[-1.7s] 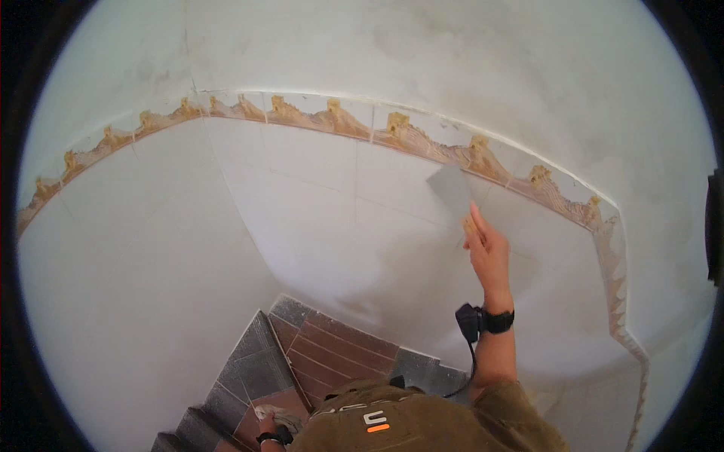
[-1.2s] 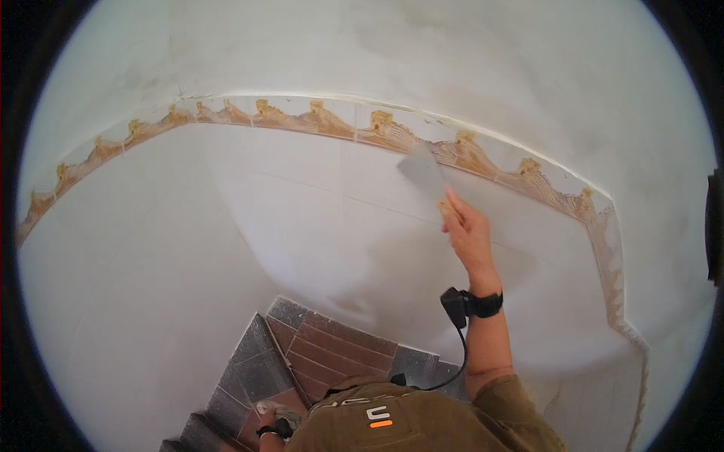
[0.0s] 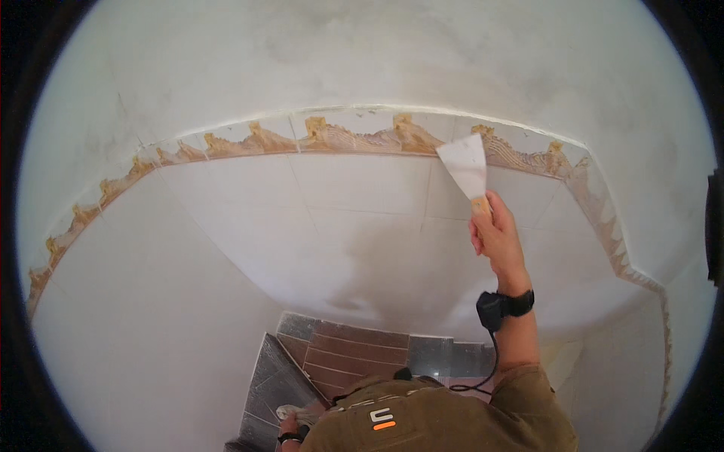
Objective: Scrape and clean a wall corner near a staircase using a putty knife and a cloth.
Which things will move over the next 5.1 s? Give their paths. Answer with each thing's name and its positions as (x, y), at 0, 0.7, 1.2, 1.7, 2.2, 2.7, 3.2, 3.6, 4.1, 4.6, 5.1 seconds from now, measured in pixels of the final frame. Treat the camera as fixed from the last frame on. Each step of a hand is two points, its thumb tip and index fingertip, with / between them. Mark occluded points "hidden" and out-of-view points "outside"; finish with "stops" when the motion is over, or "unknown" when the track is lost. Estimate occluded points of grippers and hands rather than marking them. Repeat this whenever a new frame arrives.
putty knife with wooden handle: (473, 184) (446, 174) (412, 204) (507, 203) (498, 200) (484, 182) (473, 195) (464, 195) (462, 189) (431, 169) (422, 166)
right hand: (475, 209)/(472, 199) (453, 204)/(447, 189) (421, 238)/(416, 219) (509, 234)/(513, 211) (498, 229)/(503, 207) (487, 217)/(496, 193) (476, 224)/(488, 195) (466, 223)/(478, 194) (465, 220)/(475, 194) (440, 202)/(450, 172) (427, 197)/(437, 164)

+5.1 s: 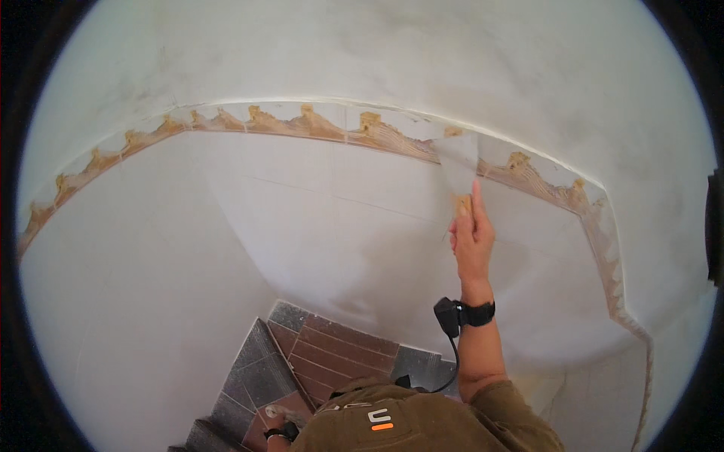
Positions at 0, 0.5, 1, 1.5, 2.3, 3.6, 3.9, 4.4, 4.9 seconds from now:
putty knife with wooden handle: (462, 181) (446, 182) (429, 228) (472, 257) (543, 308) (526, 304) (525, 308) (523, 302) (529, 305)
off-white cleaning cloth: (281, 414) (238, 333) (411, 187) (371, 190) (459, 163) (296, 128) (322, 129) (460, 168) (278, 121)
left hand: (278, 415)/(275, 419) (230, 325)/(224, 319) (410, 203)/(397, 181) (372, 179)/(371, 170) (451, 171)/(470, 152) (315, 150)/(303, 121) (344, 146)/(322, 117) (451, 175)/(472, 160) (301, 131)/(278, 117)
right hand: (462, 210)/(475, 182) (446, 209)/(457, 182) (435, 258)/(444, 223) (480, 286)/(470, 272) (539, 332)/(539, 318) (523, 327)/(519, 318) (520, 331)/(519, 321) (520, 324)/(518, 316) (524, 328)/(523, 316)

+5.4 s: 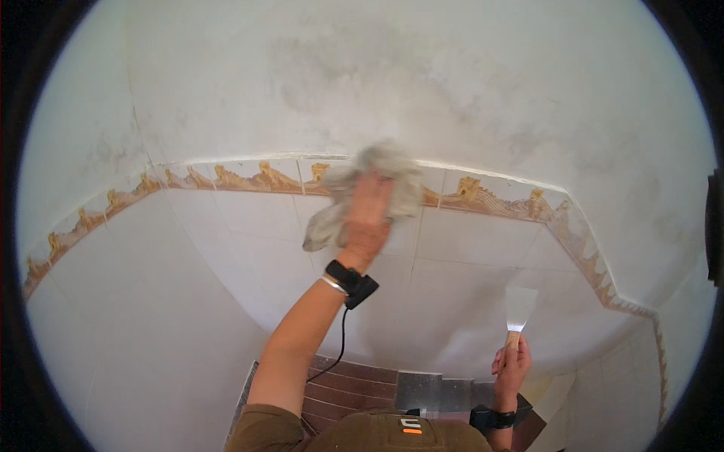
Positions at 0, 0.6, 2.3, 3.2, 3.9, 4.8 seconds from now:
putty knife with wooden handle: (516, 320) (522, 324) (455, 245) (425, 224) (410, 211) (411, 220)
off-white cleaning cloth: (371, 190) (423, 201) (259, 398) (275, 436) (279, 425) (283, 438)
left hand: (383, 209)/(389, 180) (421, 205)/(435, 191) (256, 395)/(254, 391) (275, 433)/(274, 432) (281, 424)/(279, 421) (283, 434)/(282, 435)
right hand: (514, 342)/(511, 332) (518, 346)/(517, 334) (455, 273)/(456, 254) (427, 249)/(429, 226) (415, 241)/(422, 217) (418, 245)/(419, 227)

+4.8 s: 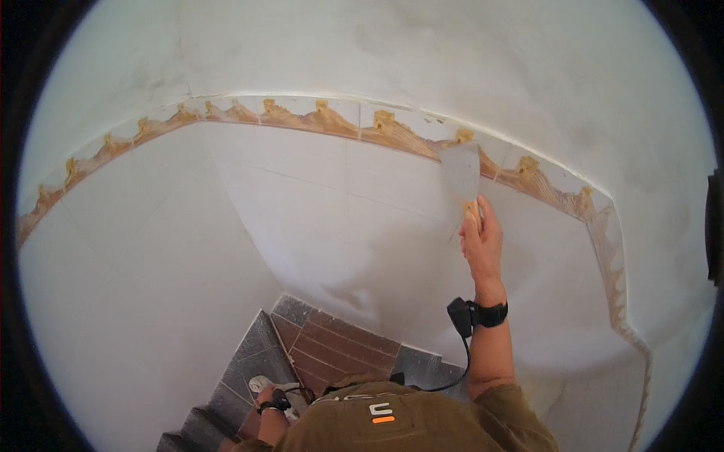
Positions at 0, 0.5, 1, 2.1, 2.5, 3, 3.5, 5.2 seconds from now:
putty knife with wooden handle: (465, 189) (468, 187) (460, 185) (349, 205) (265, 423) (285, 385) hidden (164, 439)
off-white cleaning cloth: (275, 392) (272, 401) (253, 420) (255, 421) (272, 431) outside outside outside
left hand: (276, 388)/(274, 389) (277, 398)/(275, 397) (259, 416)/(256, 413) (252, 426)/(253, 424) (257, 442)/(258, 429) outside outside outside
right hand: (468, 215)/(471, 198) (473, 213)/(475, 197) (463, 213)/(473, 193) (356, 227)/(357, 214) (277, 398)/(265, 411) (290, 379)/(284, 382) (305, 327)/(304, 322) (168, 430)/(165, 425)

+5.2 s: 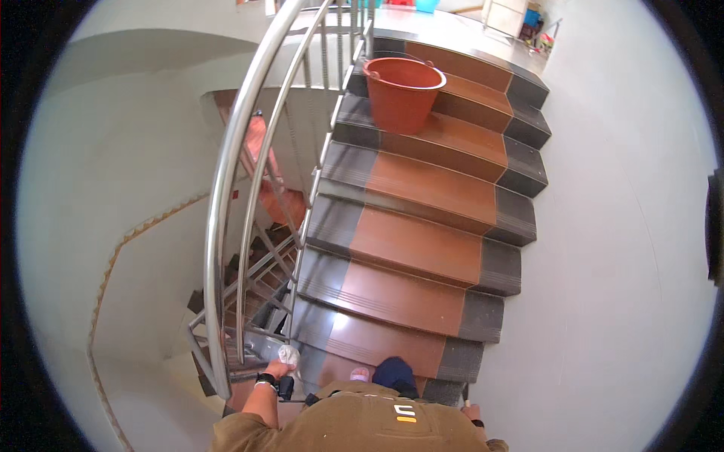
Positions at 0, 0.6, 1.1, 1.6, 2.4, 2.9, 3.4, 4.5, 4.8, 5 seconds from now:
putty knife with wooden handle: (466, 397) (492, 397) (484, 278) (517, 335) (516, 297) (511, 267) (515, 277) (525, 283) (523, 278) (523, 272)
off-white cleaning cloth: (290, 359) (304, 321) (317, 265) (342, 204) (333, 115) (331, 136) (383, 69) (397, 120) (409, 122) (414, 95)
left hand: (298, 364)/(292, 362) (307, 317)/(297, 324) (321, 261)/(316, 255) (345, 199)/(330, 194) (336, 116)/(324, 110) (336, 142)/(333, 139) (393, 69)/(375, 67) (404, 131)/(396, 133) (412, 122)/(405, 127) (418, 83)/(414, 89)
right hand: (461, 413)/(464, 414) (481, 407)/(487, 410) (492, 292)/(495, 287) (523, 355)/(530, 352) (525, 309)/(531, 304) (518, 280)/(523, 273) (521, 286)/(526, 283) (527, 292)/(534, 296) (525, 285)/(532, 291) (526, 281)/(532, 288)

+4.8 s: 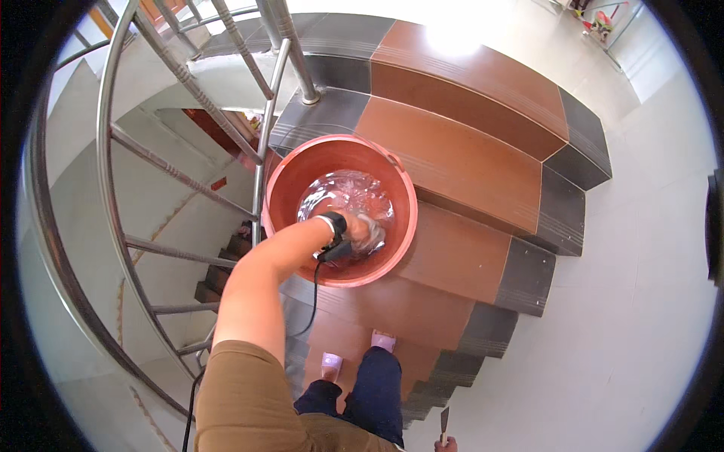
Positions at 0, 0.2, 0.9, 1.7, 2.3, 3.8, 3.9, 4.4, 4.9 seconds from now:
putty knife with wooden handle: (445, 426) (446, 423) (438, 432) (485, 261) (396, 178) (365, 172) (376, 170) (399, 190) (423, 176)
off-white cleaning cloth: (364, 232) (365, 214) (360, 213) (360, 190) (340, 194) (348, 192) (361, 197) (366, 226) (354, 203)
left hand: (366, 239)/(359, 235) (374, 192)/(370, 188) (342, 206)/(349, 193) (364, 148)/(365, 156) (313, 178)/(318, 181) (338, 169)/(352, 180) (345, 174)/(357, 184) (364, 198)/(373, 211) (318, 212)/(317, 214)
right hand: (435, 441)/(446, 438) (437, 440)/(447, 436) (429, 446)/(439, 442) (459, 291)/(463, 286) (378, 207)/(376, 196) (339, 211)/(354, 189) (345, 211)/(361, 188) (380, 212)/(388, 204) (408, 200)/(409, 198)

